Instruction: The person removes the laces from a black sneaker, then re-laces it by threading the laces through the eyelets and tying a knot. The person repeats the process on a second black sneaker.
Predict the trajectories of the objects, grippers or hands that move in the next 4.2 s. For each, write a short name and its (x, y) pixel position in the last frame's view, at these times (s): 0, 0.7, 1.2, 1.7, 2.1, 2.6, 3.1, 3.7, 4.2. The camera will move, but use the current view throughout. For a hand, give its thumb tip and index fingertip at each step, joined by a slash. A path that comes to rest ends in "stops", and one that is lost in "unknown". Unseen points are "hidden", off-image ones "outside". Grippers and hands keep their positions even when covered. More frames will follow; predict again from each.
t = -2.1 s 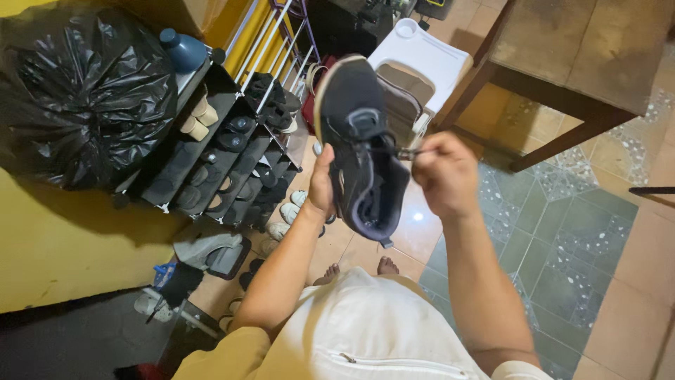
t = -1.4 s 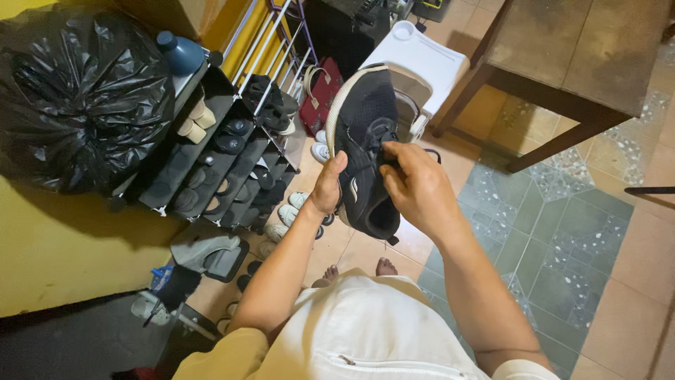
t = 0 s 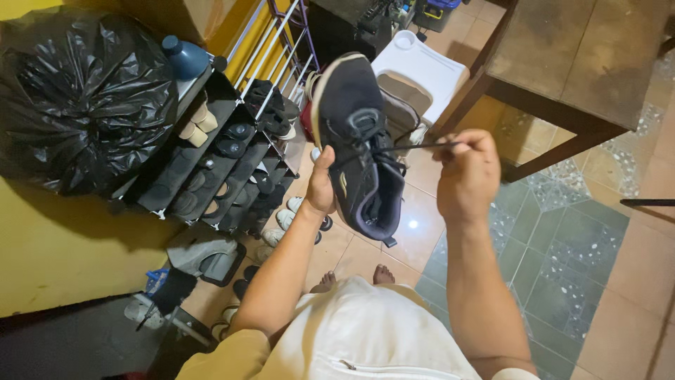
black sneaker with white sole: (356, 148) (373, 161) (367, 160) (359, 144) (365, 145) (362, 141) (365, 155) (371, 165) (372, 168)
black shoelace: (386, 146) (386, 154) (389, 160) (377, 148) (384, 146) (382, 153) (382, 150) (381, 153) (380, 156)
left hand: (327, 151)/(360, 142) (346, 160)/(378, 158) (336, 155)/(369, 153) (335, 155)/(361, 141) (342, 156)/(366, 144) (341, 158)/(360, 136) (338, 155)/(368, 147) (342, 160)/(370, 155) (342, 157)/(376, 158)
right hand: (452, 146)/(451, 141) (395, 179)/(393, 166) (428, 182)/(421, 182) (395, 249)/(387, 231) (394, 163)/(398, 152) (367, 210)/(378, 207) (397, 156)/(398, 147) (386, 165)/(385, 155) (392, 167)/(397, 161)

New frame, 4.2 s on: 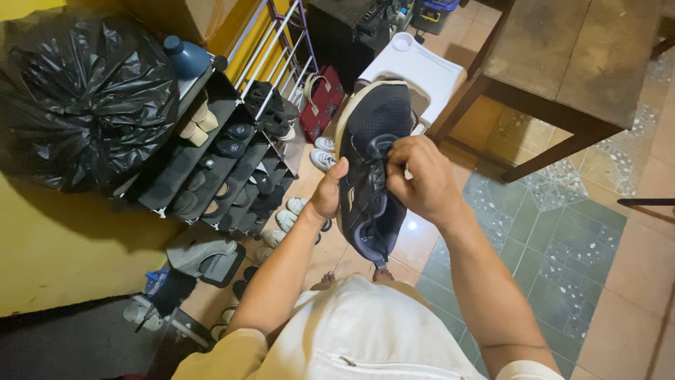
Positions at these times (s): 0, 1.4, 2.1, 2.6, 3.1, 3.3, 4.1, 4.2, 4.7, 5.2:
black sneaker with white sole: (372, 169) (393, 153) (392, 159) (395, 160) (400, 151) (394, 159) (387, 146) (387, 146) (380, 151) (371, 144)
black shoelace: (381, 156) (392, 145) (399, 149) (401, 154) (393, 149) (394, 154) (385, 140) (385, 141) (381, 153) (380, 184)
left hand: (343, 158)/(377, 159) (374, 181)/(369, 141) (346, 198)/(372, 155) (362, 167)/(364, 151) (377, 162)/(366, 160) (365, 156)/(354, 163) (364, 159)/(353, 168) (366, 160)/(355, 169) (348, 148)/(338, 160) (336, 141)/(326, 156)
right hand: (393, 168)/(398, 161) (398, 156)/(397, 146) (427, 158)/(428, 160) (431, 165)/(447, 173) (389, 161)/(398, 157) (405, 168)/(410, 171) (376, 155)/(383, 140) (377, 153)/(384, 142) (390, 179)/(401, 174) (449, 266)/(456, 257)

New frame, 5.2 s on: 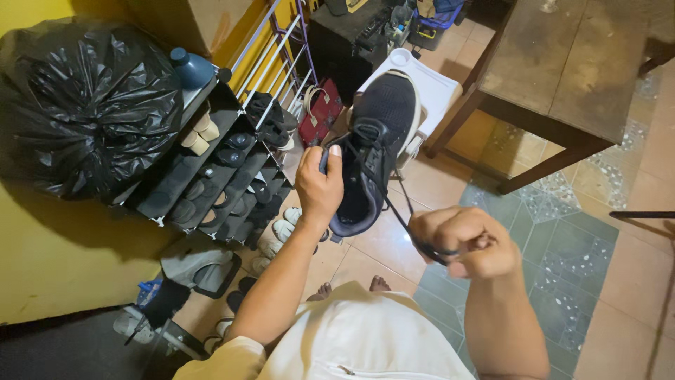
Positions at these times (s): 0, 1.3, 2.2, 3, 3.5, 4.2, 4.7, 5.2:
black sneaker with white sole: (371, 151) (365, 153) (353, 150) (364, 153) (374, 154) (369, 162) (364, 156) (370, 170)
black shoelace: (382, 190) (352, 158) (350, 150) (364, 155) (372, 158) (371, 165) (365, 161) (372, 163)
left hand: (337, 147)/(327, 162) (343, 170)/(333, 178) (325, 160)/(317, 172) (334, 169)/(328, 160) (368, 186)/(362, 169) (371, 186)/(366, 174) (359, 182)/(355, 170) (366, 188)/(363, 171)
right hand: (449, 271)/(455, 262) (354, 163)/(354, 165) (361, 161)/(365, 152) (382, 157)/(385, 158) (384, 157)/(388, 159) (384, 166)/(390, 154) (380, 164)/(387, 156) (383, 167)/(384, 159)

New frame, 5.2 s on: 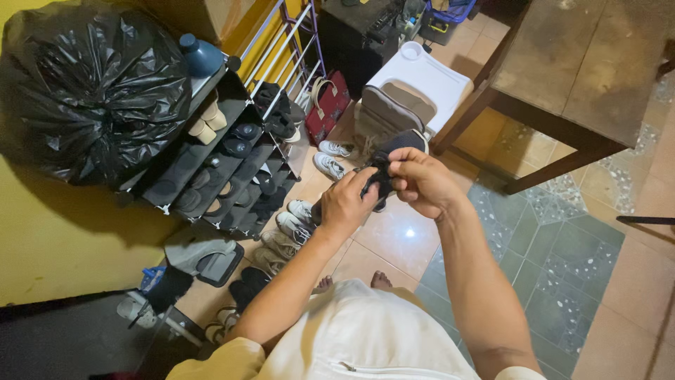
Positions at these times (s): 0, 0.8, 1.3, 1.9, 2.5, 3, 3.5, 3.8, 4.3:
black sneaker with white sole: (380, 169) (366, 162) (380, 160) (371, 162) (382, 160) (362, 164) (365, 180) (366, 181) (364, 162)
black shoelace: (382, 163) (388, 152) (380, 161) (398, 148) (385, 157) (384, 163) (370, 177) stops
left hand: (375, 187)/(373, 170) (362, 175)/(355, 165) (373, 182)/(368, 169) (366, 179)/(360, 168) (372, 181)/(368, 168) (355, 180)/(349, 170) (377, 201)/(376, 193) (378, 204)/(374, 207) (381, 197)/(374, 177)
right hand: (393, 167)/(394, 159) (429, 152)/(433, 150) (378, 178)/(386, 178) (452, 159)/(474, 153) (394, 173)/(393, 166) (427, 179)/(421, 170) (375, 164)/(383, 163) (379, 172)/(384, 170) (380, 160)/(387, 161)

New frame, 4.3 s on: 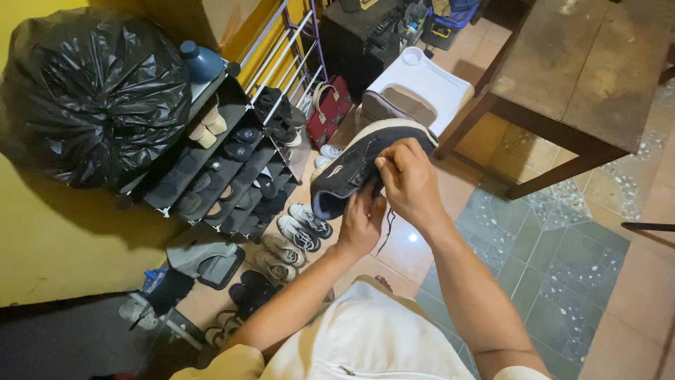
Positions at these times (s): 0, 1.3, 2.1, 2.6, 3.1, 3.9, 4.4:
black sneaker with white sole: (364, 164) (358, 152) (361, 159) (350, 162) (332, 183) (360, 187) (354, 183)
black shoelace: (372, 177) (358, 168) (364, 185) (364, 187) (373, 201) (364, 194) (352, 190)
left hand: (381, 198)/(374, 178) (336, 163)/(357, 165) (342, 167)/(363, 163) (352, 172)/(352, 157) (352, 180)/(352, 176) (348, 186)/(360, 184) (333, 181)/(350, 181)
right hand: (379, 162)/(386, 162) (366, 170)/(369, 162) (371, 176)/(376, 170) (369, 184)/(371, 181) (381, 178)/(372, 163) (368, 192)/(376, 188) (369, 211)/(373, 209)

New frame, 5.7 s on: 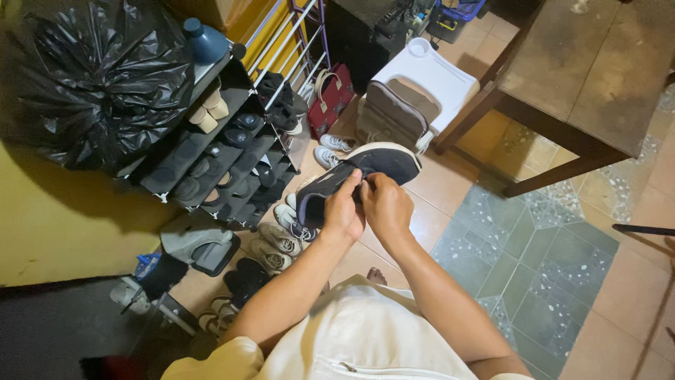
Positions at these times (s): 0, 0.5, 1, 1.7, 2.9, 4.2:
black sneaker with white sole: (353, 174) (354, 165) (356, 168) (349, 161) (348, 156) (348, 150)
black shoelace: (361, 182) (351, 187) (358, 176) (356, 195) (349, 170) (356, 190)
left hand: (356, 172)/(360, 174) (332, 156)/(344, 161) (344, 163)/(357, 165) (330, 156)/(339, 153) (330, 151)/(343, 150) (320, 149)/(333, 146)
right hand: (365, 183)/(370, 182) (357, 220)/(359, 221) (355, 184)/(363, 180) (359, 210)/(367, 209) (356, 175)/(355, 169) (363, 175)/(367, 162)

